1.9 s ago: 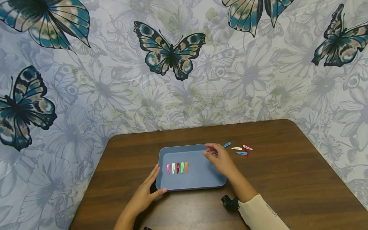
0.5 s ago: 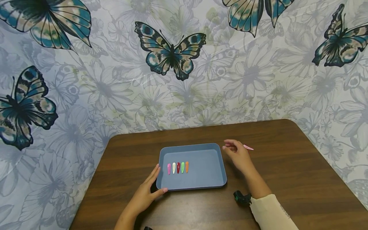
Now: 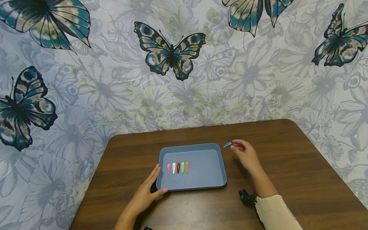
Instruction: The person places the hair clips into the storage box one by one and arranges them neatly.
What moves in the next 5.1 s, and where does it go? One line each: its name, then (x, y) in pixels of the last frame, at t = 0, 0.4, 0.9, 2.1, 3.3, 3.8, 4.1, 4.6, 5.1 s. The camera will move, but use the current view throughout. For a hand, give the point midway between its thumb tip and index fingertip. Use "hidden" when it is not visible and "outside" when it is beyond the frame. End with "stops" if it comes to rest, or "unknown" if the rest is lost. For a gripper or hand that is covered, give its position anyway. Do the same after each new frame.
right hand: (227, 144) (234, 143) (238, 145) (240, 153) (238, 155) (238, 155) (239, 153) (240, 150) (240, 149)

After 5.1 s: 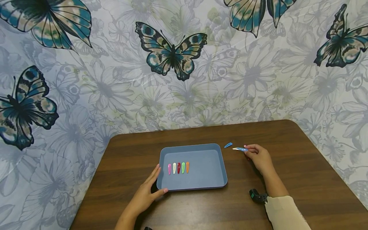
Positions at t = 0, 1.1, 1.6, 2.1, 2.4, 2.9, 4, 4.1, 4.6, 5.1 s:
blue hair clip: (243, 149) (240, 152) (237, 153) (235, 152) (233, 152) (230, 153) (222, 151) (221, 151) (216, 153) (212, 154)
right hand: (240, 149) (237, 147) (233, 148) (229, 147) (228, 147) (224, 148) (216, 149) (215, 149) (210, 151) (206, 152)

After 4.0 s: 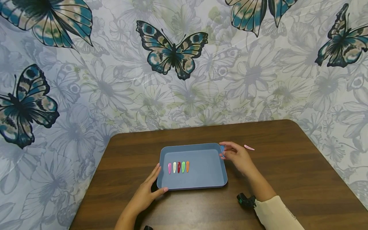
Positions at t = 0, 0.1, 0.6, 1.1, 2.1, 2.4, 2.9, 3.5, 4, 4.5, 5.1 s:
blue hair clip: (223, 151) (221, 151) (217, 152) (213, 154) (202, 155) (200, 156) (198, 158) (195, 160) (194, 163) (193, 165) (193, 166)
right hand: (216, 148) (216, 148) (211, 150) (207, 152) (196, 154) (194, 155) (192, 157) (189, 160) (187, 163) (187, 165) (186, 167)

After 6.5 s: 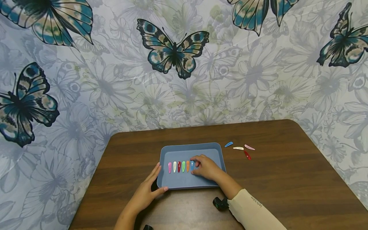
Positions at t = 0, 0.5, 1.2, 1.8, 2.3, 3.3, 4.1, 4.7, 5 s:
right hand: (186, 166) (186, 166) (186, 165) (186, 163) (188, 160) (198, 147) (210, 143) (220, 141) (224, 141)

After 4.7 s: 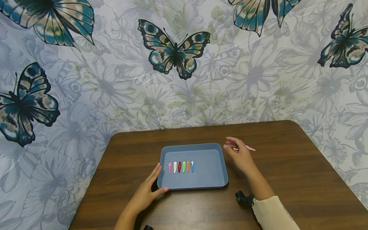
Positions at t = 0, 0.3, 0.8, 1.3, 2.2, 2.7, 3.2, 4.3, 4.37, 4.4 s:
right hand: (220, 142) (225, 142) (234, 142) (240, 144) (243, 153) (243, 155) stops

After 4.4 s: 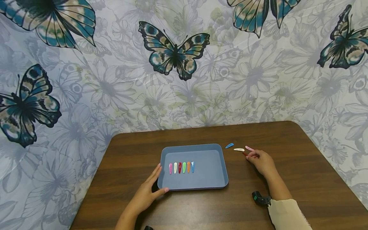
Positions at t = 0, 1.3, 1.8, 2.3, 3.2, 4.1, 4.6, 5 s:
red hair clip: (246, 154) (246, 151) (244, 151) (242, 150) (235, 149) (230, 152) (228, 152) (225, 153)
right hand: (243, 158) (242, 154) (240, 152) (237, 150) (232, 150) (225, 152) (221, 153) (219, 153)

